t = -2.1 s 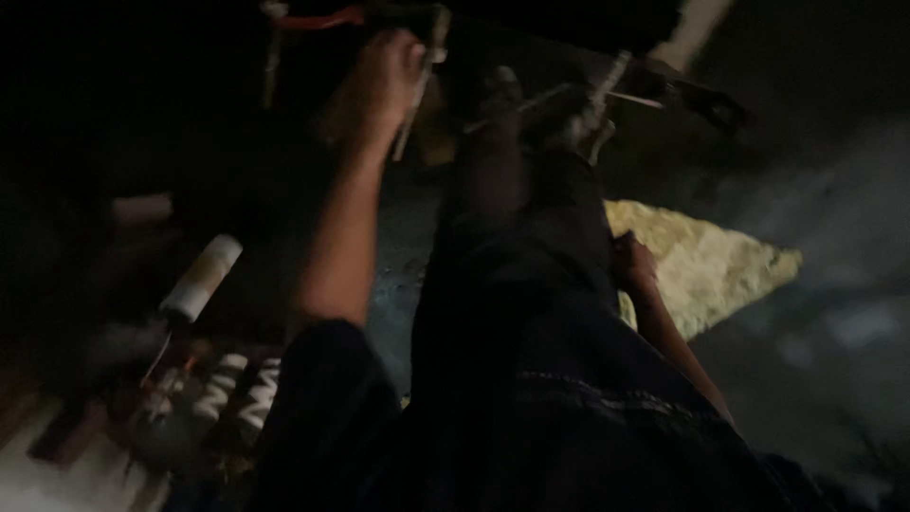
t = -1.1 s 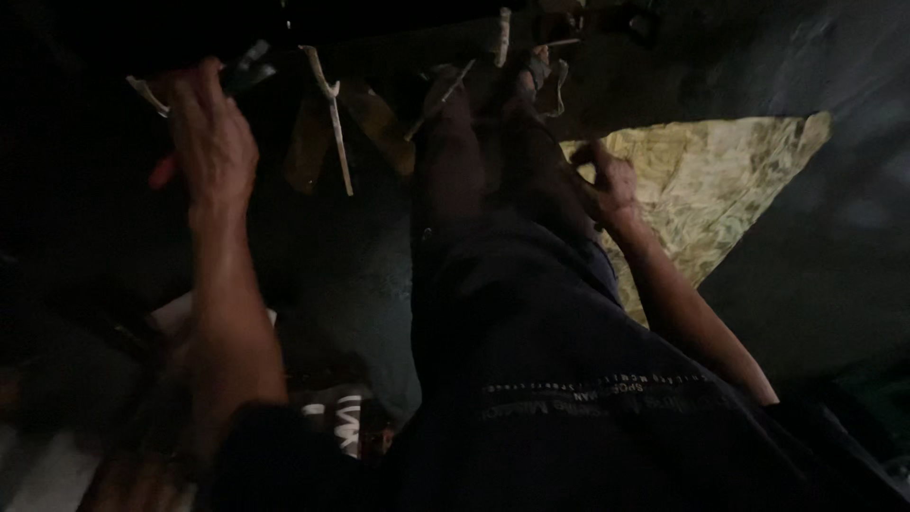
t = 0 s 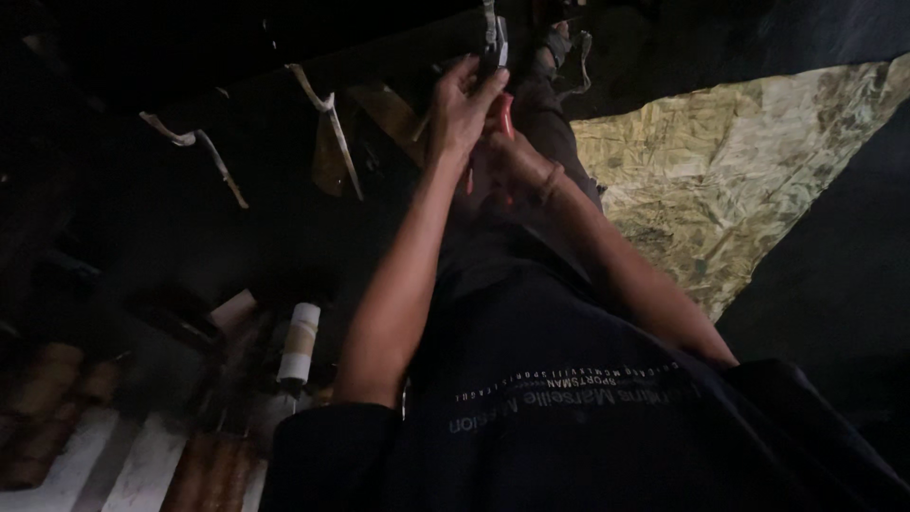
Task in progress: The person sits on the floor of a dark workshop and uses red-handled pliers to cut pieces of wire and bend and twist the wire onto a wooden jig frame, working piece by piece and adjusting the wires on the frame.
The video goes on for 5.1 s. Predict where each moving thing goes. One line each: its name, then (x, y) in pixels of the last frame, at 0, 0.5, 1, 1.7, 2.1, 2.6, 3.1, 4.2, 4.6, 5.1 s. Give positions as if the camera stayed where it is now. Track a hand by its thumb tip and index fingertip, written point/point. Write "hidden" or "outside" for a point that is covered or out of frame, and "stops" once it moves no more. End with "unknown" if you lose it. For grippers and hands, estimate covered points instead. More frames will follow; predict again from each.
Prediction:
red-handled pliers: (499, 94) (492, 90) (508, 113) (529, 124) (531, 107) (538, 122) (541, 131) (559, 147) (566, 143) outside
white cloth tape strip: (491, 20) (491, 20) (491, 20) (485, 37) (483, 34) (484, 36) (483, 40) (478, 37) (468, 31) (478, 27)
left hand: (502, 76)/(498, 67) (494, 67)/(486, 53) (468, 49)/(468, 40) (499, 15)/(496, 15) (479, 23)/(482, 1) (477, 7)/(478, 2) (476, 17)/(473, 12) (486, 21)/outside (467, 32)/(459, 37) (518, 80)/(508, 69)
right hand: (482, 142)/(470, 131) (480, 134)/(466, 148) (501, 165)/(522, 151) (526, 160)/(529, 161) (530, 150)/(541, 120) (535, 162)/(545, 139) (540, 171)/(548, 154) (559, 181)/(564, 169) (564, 179)/(571, 160) (524, 27)/outside

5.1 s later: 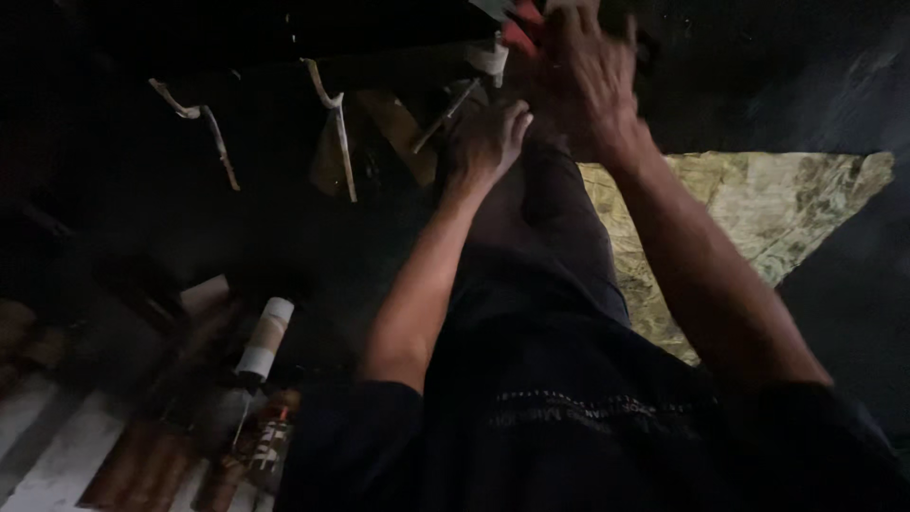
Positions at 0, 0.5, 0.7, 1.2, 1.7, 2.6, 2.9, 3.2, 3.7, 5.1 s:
white cloth tape strip: (492, 60) (509, 53) (513, 59) (515, 61) (517, 57) (518, 62) (517, 64) (507, 58) (510, 62) (511, 64)
left hand: (522, 115)/(515, 104) (506, 42)/(505, 9) (518, 33)/(506, 13) (515, 49)/(528, 14) (522, 84)/(515, 62) (528, 112)/(531, 93) (514, 36)/(528, 4) (500, 55)/(497, 18) (506, 69)/(508, 37) (503, 48)/(510, 19)

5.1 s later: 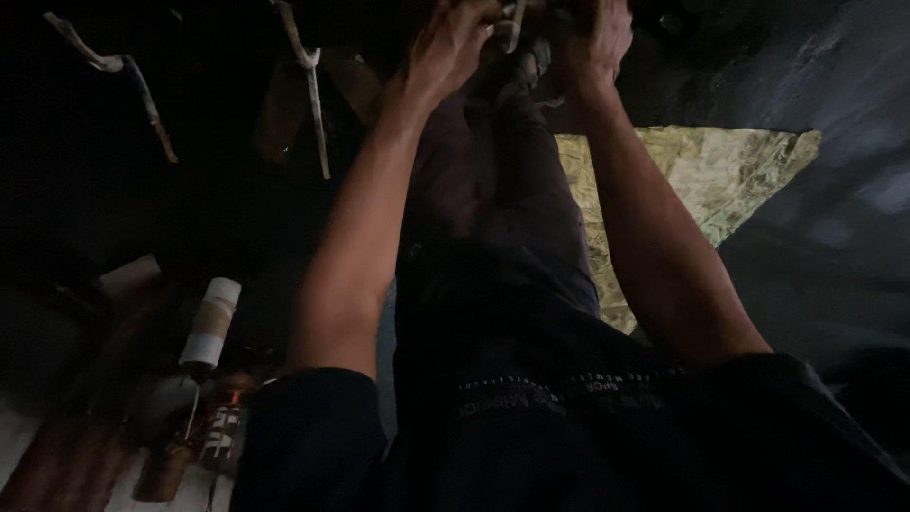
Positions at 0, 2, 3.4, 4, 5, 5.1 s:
red-handled pliers: hidden hidden hidden outside outside (515, 5)
white cloth tape strip: (512, 24) (514, 27) (494, 111) hidden hidden hidden
left hand: (504, 5)/outside (512, 18)/(520, 1) (471, 100)/(477, 105) (490, 21)/(467, 9) outside outside

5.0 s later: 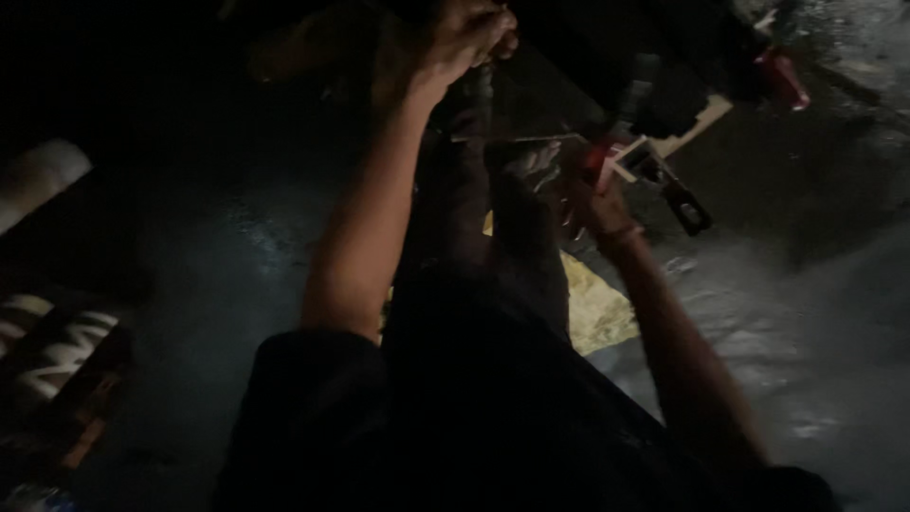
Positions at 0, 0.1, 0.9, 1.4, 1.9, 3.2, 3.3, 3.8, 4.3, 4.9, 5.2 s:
red-handled pliers: (611, 142) (579, 129) (552, 114) (519, 127) (521, 127) (523, 237) (554, 248) (540, 206) (513, 186) (504, 181) (551, 222)
left hand: (527, 12)/(534, 21) (520, 19)/(527, 25) (541, 47)/(539, 15) (512, 56)/(510, 33) (501, 65)/(500, 42) (475, 84)/(477, 65) (531, 131)/(537, 118) (573, 174)/(567, 135) (564, 163)/(573, 136) (578, 155)/(593, 128) (582, 146)/(582, 128)
right hand: (574, 176)/(574, 176) (566, 175)/(575, 164) (522, 169)/(557, 170) (489, 174)/(509, 143) (496, 165)/(532, 142) (507, 243)/(527, 223) (536, 262)/(552, 245) (511, 226)/(500, 195) (457, 185)/(452, 165) (461, 167)/(476, 147) (522, 238)/(531, 212)

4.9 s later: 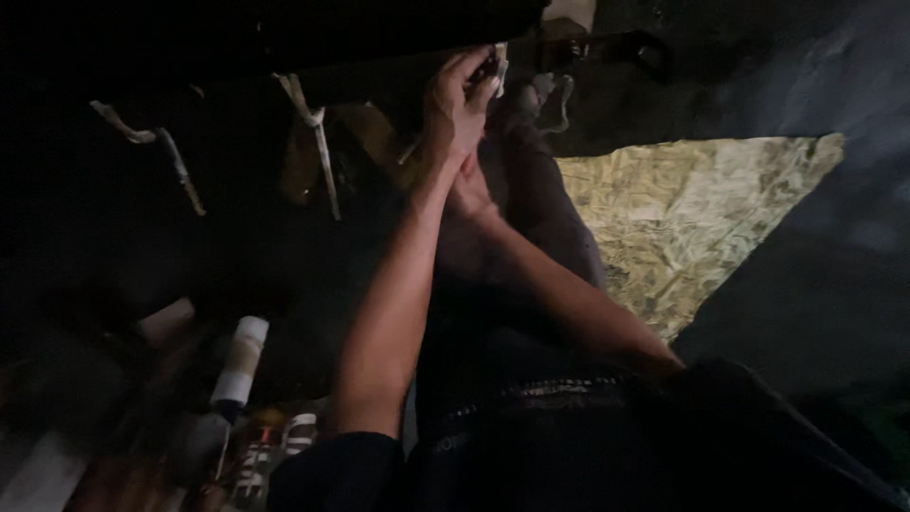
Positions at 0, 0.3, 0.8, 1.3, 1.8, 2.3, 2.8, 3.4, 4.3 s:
red-handled pliers: (476, 139) (554, 137) (497, 131) (478, 144) (474, 136) (483, 126) (559, 112) (538, 96) (505, 107)
left hand: (498, 71)/(493, 36) (495, 61)/(489, 42) (516, 72)/(487, 39) (502, 68)/(497, 41) (471, 68)/(476, 54) (496, 63)/(492, 59) (500, 64)/(504, 73) (501, 58)/(501, 72) (496, 62)/(503, 62)
right hand: (426, 160)/(436, 130) (534, 173)/(533, 142) (465, 162)/(444, 148) (427, 174)/(420, 164) (402, 168)/(401, 169) (421, 189)/(425, 161) (553, 152)/(563, 106) (524, 133)/(546, 76) (533, 143)/(474, 139)

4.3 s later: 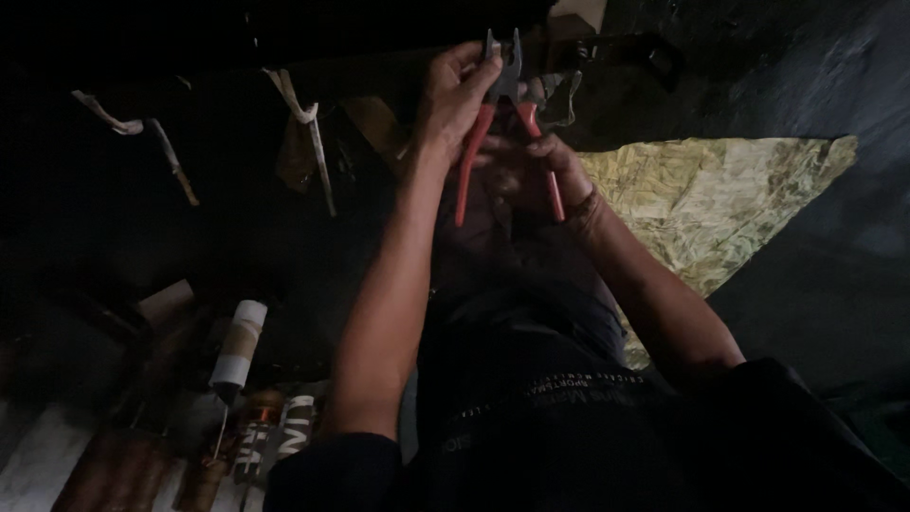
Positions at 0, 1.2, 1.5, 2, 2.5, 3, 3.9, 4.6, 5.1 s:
red-handled pliers: (506, 107) (515, 84) (511, 98) hidden hidden hidden (441, 231) (421, 179) (474, 142)
left hand: (498, 58)/(506, 58) (527, 43)/(503, 11) (527, 53)/(488, 25) (429, 176)/(410, 174) (446, 211)/(430, 211) (469, 217)/(448, 216) (447, 214)/(422, 208) (437, 164)/(400, 149) (483, 144)/(457, 109)
right hand: (534, 147)/(473, 139) (528, 119)/(501, 120) (522, 120)/(515, 88) outside outside outside outside outside outside

